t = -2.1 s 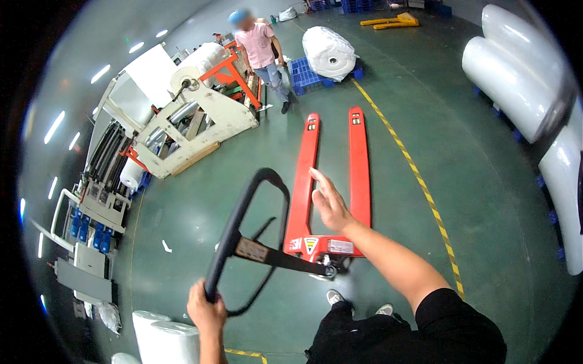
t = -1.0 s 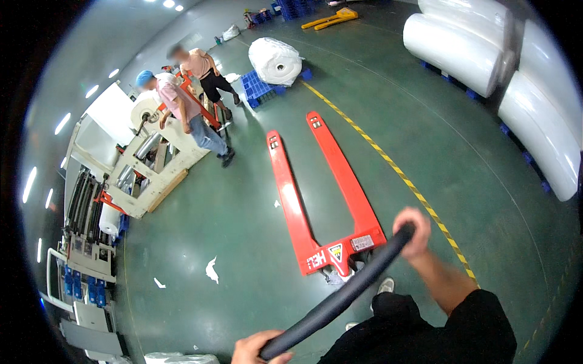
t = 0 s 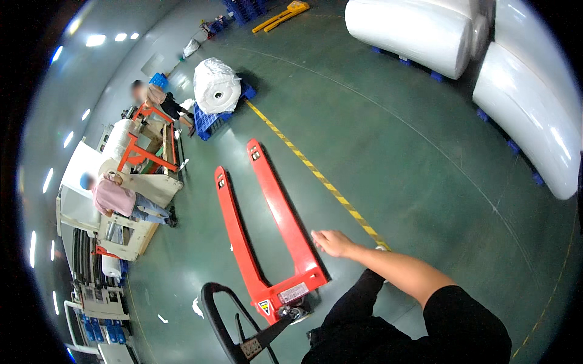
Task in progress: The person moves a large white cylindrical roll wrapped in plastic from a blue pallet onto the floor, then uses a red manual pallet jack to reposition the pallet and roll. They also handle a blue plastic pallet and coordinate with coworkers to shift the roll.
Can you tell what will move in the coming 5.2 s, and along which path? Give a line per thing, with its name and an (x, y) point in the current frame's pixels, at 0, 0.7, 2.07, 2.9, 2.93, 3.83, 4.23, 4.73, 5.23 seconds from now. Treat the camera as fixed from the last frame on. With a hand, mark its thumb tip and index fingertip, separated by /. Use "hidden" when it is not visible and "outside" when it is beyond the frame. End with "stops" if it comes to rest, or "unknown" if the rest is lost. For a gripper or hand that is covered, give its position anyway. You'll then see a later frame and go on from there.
red manual pallet jack: (278, 296) (351, 173) (350, 46) (352, 31) (351, 32) (344, 49) (326, 37) (303, 22) (285, 11)
left hand: outside (402, 178)/(399, 183) (389, 34)/(389, 35) (396, 6)/(395, 7) (397, 6)/(396, 7) (386, 5)/(395, 4) outside outside outside
right hand: (314, 234)/(319, 242) (457, 160)/(458, 167) (386, 57)/(389, 58) (339, 33)/(346, 37) (339, 31)/(346, 36) (320, 45)/(323, 47) (311, 42)/(313, 42) (292, 35)/(294, 36) (297, 30)/(299, 29)

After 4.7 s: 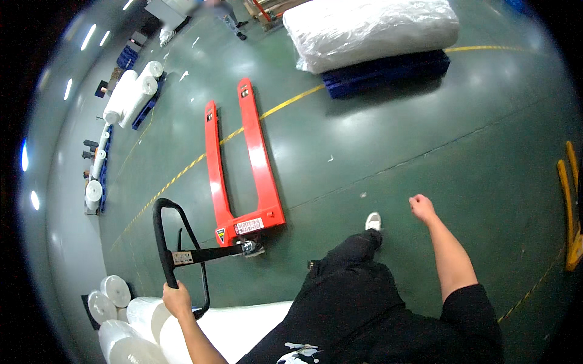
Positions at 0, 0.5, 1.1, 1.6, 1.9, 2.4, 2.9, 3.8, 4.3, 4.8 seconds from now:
red manual pallet jack: (237, 226) (334, 210) (526, 225) (565, 264) hidden hidden hidden hidden hidden hidden
left hand: (177, 284)/(173, 287) (292, 308)/(281, 313) (522, 254)/(516, 260) (563, 263)/(565, 260) unknown
right hand: (410, 200)/(412, 204) (466, 223)/(468, 228) (516, 214)/(516, 217) (561, 196)/(555, 195) (565, 222)/(562, 224) unknown

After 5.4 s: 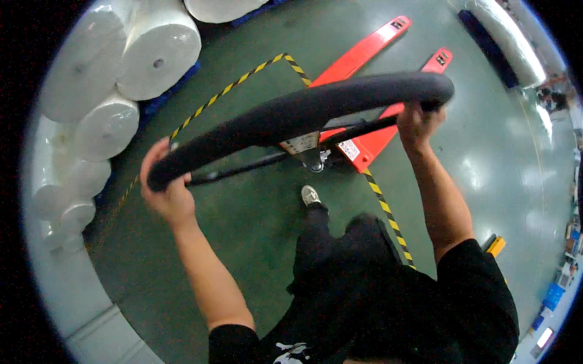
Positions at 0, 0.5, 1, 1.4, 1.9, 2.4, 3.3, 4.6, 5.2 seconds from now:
red manual pallet jack: (332, 135) (341, 92) (335, 79) (322, 57) (284, 13) outside outside outside outside
left hand: (179, 161)/(165, 139) (200, 84)/(197, 69) (209, 64)/(207, 54) (246, 128)/(228, 101) (186, 43)/(175, 36) outside outside outside outside
right hand: (412, 87)/(414, 86) (400, 153)/(408, 156) (398, 128)/(402, 133) (418, 38)/(419, 50) outside outside outside outside outside

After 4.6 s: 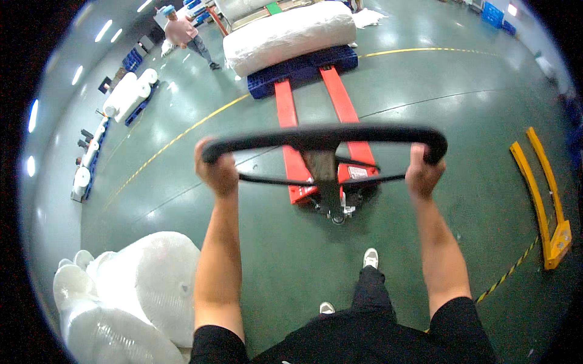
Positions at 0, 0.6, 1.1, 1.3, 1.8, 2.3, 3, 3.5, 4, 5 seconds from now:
red manual pallet jack: (330, 177) (328, 180) (325, 188) (322, 188) (315, 186) (314, 187) (323, 187) (348, 193) (343, 210) (359, 264)
left hand: (222, 145)/(217, 142) (220, 154)/(217, 147) (235, 162)/(228, 151) (238, 163)/(228, 154) (243, 178)/(236, 168) (243, 195)/(236, 185) (265, 250)/(257, 232) (354, 356)/(345, 350) outside outside
right hand: (416, 145)/(416, 146) (396, 180)/(396, 174) (412, 140)/(417, 140) (419, 145)/(422, 148) (427, 162)/(431, 160) (438, 184)/(440, 182) (400, 229)/(412, 214) (415, 339)/(417, 330) outside outside

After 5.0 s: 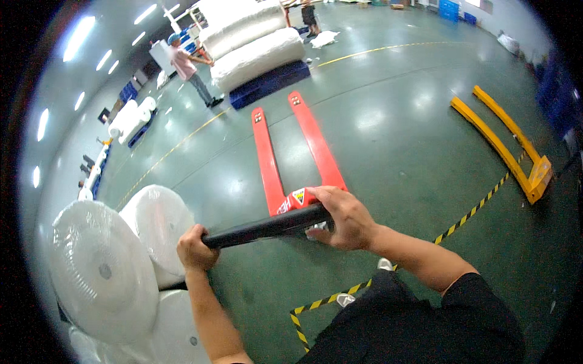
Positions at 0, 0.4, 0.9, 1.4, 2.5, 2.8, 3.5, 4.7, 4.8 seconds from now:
red manual pallet jack: (303, 196) (312, 224) (305, 255) (331, 263) (277, 155) stops
left hand: (212, 237)/(205, 238) (200, 263)/(186, 272) (185, 354)/(171, 358) (365, 227)/(360, 231) (305, 96)/(304, 100) (293, 74)/(292, 77) (287, 78)/(289, 82) (281, 81)/(281, 83) (281, 82)/(281, 84)
right hand: (314, 230)/(314, 190) (446, 240)/(453, 221) (427, 169)/(423, 161) (457, 162)/(460, 165) (359, 73)/(362, 75) (341, 66)/(342, 66) (301, 67)/(304, 69) (296, 74)/(297, 76) (297, 74)/(297, 76)

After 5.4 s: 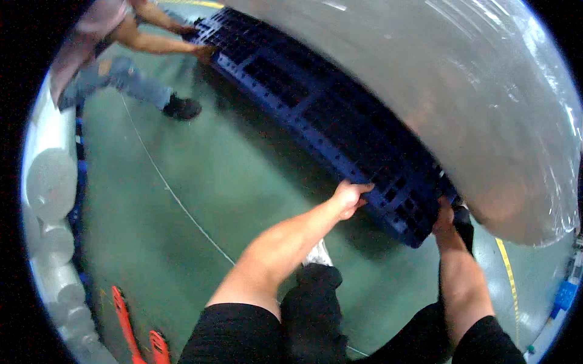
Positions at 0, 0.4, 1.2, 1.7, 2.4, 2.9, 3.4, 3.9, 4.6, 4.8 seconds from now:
blue plastic pallet: (332, 118) (343, 106) stops
large plastic-wrapped white roll: (446, 91) (446, 91) (446, 91) (446, 91) (446, 91) (446, 91) (446, 91) (446, 91) outside (375, 3)
left hand: (371, 185)/(369, 177) (228, 273)/(218, 263) (228, 298)/(222, 298) (112, 344)/(119, 348) (354, 211)/(332, 207) (327, 199)/(318, 192) (226, 285)/(229, 293) outside/(455, 43) (488, 53)/(460, 85) (439, 122)/(402, 148)
right hand: (443, 198)/(435, 194) (461, 321)/(470, 319) (379, 356)/(384, 363) (378, 357)/(383, 363) (378, 357)/(383, 361) (457, 239)/(459, 236) (465, 308)/(466, 300) unknown

